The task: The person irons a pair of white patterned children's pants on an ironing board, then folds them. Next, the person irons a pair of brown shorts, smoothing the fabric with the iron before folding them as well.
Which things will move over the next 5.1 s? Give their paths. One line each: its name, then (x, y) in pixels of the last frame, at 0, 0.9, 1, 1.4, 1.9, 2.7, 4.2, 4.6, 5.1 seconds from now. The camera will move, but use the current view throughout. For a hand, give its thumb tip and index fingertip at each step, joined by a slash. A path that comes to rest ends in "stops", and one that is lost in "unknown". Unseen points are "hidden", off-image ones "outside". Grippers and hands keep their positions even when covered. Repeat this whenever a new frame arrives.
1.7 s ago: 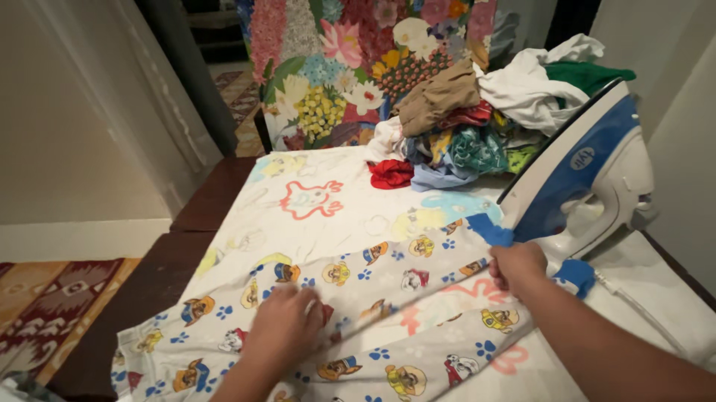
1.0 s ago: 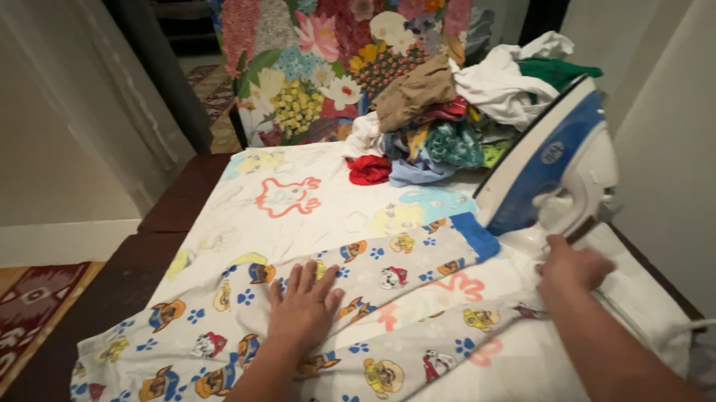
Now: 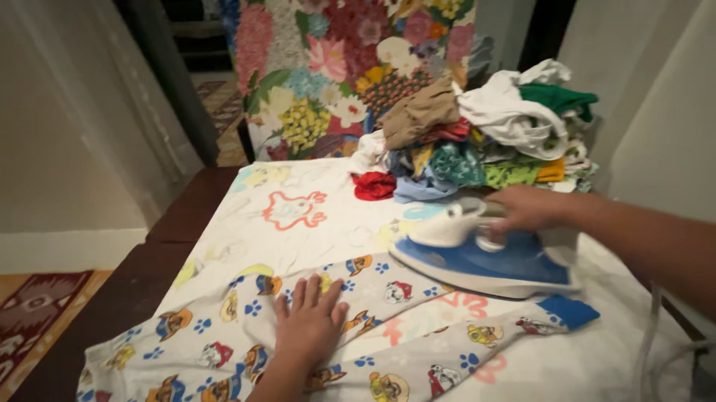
white patterned children's pants: (341, 329) (341, 329) (341, 329) (341, 329) (341, 329) (341, 329) (289, 330) (272, 371) (287, 354)
blue and white steam iron: (487, 251) (455, 247) (448, 246) (438, 247) (504, 237) (548, 190) stops
left hand: (342, 305)/(338, 279) (344, 304)/(336, 278) (342, 305)/(335, 280) (327, 309)/(323, 286) (332, 315)/(327, 291) (302, 311)/(300, 288) outside/(110, 350) outside/(112, 367) (88, 345)/(94, 324)
right hand: (486, 233)/(480, 218) (458, 229)/(445, 213) (447, 224)/(444, 209) (445, 232)/(435, 213) (520, 222)/(512, 201) (556, 237)/(620, 236) (257, 377)/(253, 360) (277, 316)/(260, 302) (283, 306)/(265, 276)

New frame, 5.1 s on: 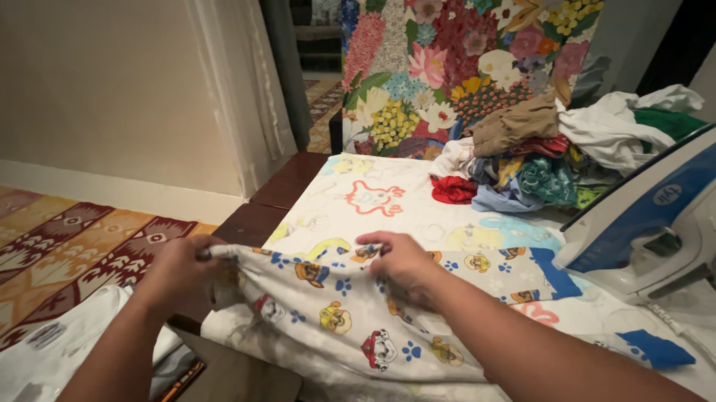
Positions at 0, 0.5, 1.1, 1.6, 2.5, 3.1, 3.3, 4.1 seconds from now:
white patterned children's pants: (375, 307) (376, 282) (388, 248) (383, 252) (369, 256) (369, 261) (369, 262) (379, 282)
left hand: (223, 264)/(227, 250) (205, 230)/(208, 207) (208, 184)/(195, 166) (205, 163)/(189, 163) (201, 196)/(184, 190) (196, 208)/(179, 193) (193, 223)/(184, 198) (343, 320)/(339, 284)
right hand: (368, 272)/(356, 244) (383, 258)/(387, 244) (409, 285)/(412, 262) (420, 282)/(420, 267) (410, 254)/(414, 250) (412, 300)/(414, 296) (420, 280)/(422, 275) (479, 303)/(481, 299)

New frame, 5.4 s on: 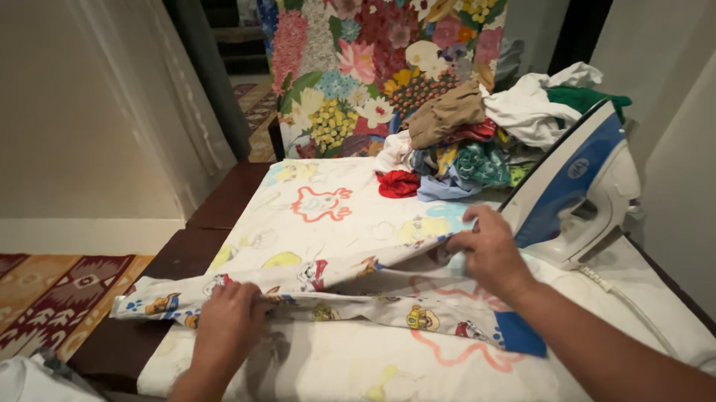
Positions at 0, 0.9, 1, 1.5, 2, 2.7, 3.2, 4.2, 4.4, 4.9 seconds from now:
white patterned children's pants: (330, 288) (341, 274) (342, 250) (347, 303) (346, 303) (358, 302) (369, 307) (353, 303) (348, 311) (344, 297)
left hand: (257, 302)/(254, 297) (234, 267)/(241, 257) (225, 254)/(232, 243) (261, 346)/(274, 332) (323, 362)/(324, 334) (147, 296)/(138, 303) (198, 299)/(185, 285) (156, 270)/(151, 258) (131, 274)/(138, 262) (124, 269)/(133, 249)
right hand: (468, 248)/(453, 248) (479, 260)/(482, 247) (492, 218)/(490, 206) (536, 324)/(530, 303) (534, 289)/(550, 317) (552, 259)/(569, 241) (561, 267)/(577, 249) (557, 268)/(563, 238) (568, 259)/(558, 248) (562, 310)/(545, 278)

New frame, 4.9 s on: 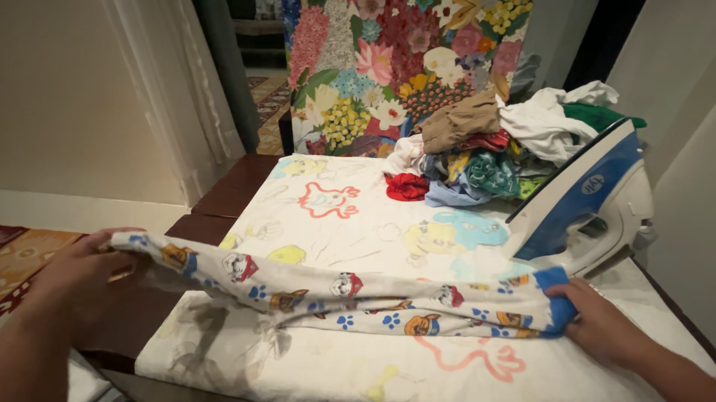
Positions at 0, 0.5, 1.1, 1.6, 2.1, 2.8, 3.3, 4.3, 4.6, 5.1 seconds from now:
white patterned children's pants: (347, 299) (363, 302) (366, 314) (359, 315) (358, 312) (362, 316) (362, 320) (434, 306) (463, 301) (485, 309)
left hand: (130, 257)/(140, 237) (166, 264)/(152, 280) (181, 298)/(162, 263) (220, 359)/(223, 337) (172, 343)/(180, 329) (265, 310)/(267, 288) (220, 325)/(218, 296) (440, 227)/(427, 213) (413, 269)/(413, 251) (399, 277)/(391, 261)
right hand: (565, 326)/(549, 294) (570, 289)/(567, 303) (569, 293)/(579, 288) (544, 344)/(534, 325) (561, 330)/(560, 324) (559, 287)/(574, 292) (435, 326)/(432, 291) (569, 258)/(522, 272) (534, 278)/(528, 279) (580, 308)/(588, 274)

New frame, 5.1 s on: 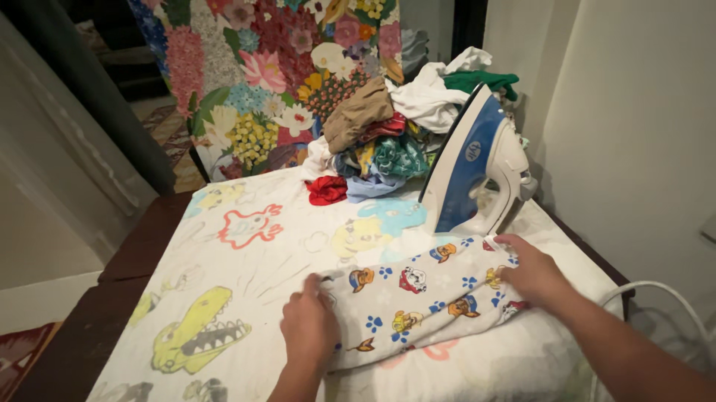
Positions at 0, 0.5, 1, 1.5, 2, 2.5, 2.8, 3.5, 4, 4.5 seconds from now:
white patterned children's pants: (414, 299) (420, 297) (408, 302) (405, 301) (403, 301) (392, 301) (347, 207) (322, 297) (327, 273) (323, 279)
left hand: (324, 293)/(315, 279) (338, 279)/(322, 281) (315, 277)/(310, 273) (314, 281)/(311, 281) (349, 314)/(346, 294) (324, 283)/(324, 295) (326, 167)/(331, 145) (319, 380)/(325, 346) (276, 291)/(252, 267) (284, 296)/(260, 268)
right hand: (496, 271)/(497, 237) (439, 331)/(428, 312) (455, 308)/(446, 292) (444, 333)/(440, 326) (445, 300)/(436, 273) (424, 298)/(420, 278) (350, 234)/(365, 191) (386, 335)/(351, 319) (360, 256)/(356, 263) (342, 261)/(362, 235)

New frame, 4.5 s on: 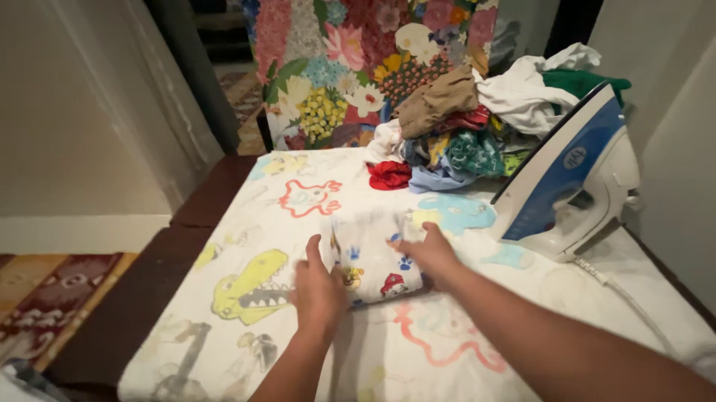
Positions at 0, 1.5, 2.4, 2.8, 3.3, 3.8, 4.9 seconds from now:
white patterned children's pants: (375, 257) (127, 284) (168, 277) (158, 280) (137, 290) (97, 268) (85, 336)
left hand: (337, 266)/(316, 235) outside outside (99, 301)/(79, 300) (123, 314)/(74, 340) (123, 293)/(89, 296) (163, 327)/(142, 301)
right hand: (395, 242)/(418, 219) (157, 253)/(130, 263) (186, 249)/(166, 259) (168, 253)/(147, 275) (219, 260)/(222, 264) (230, 275)/(231, 282) (286, 284)/(283, 283)

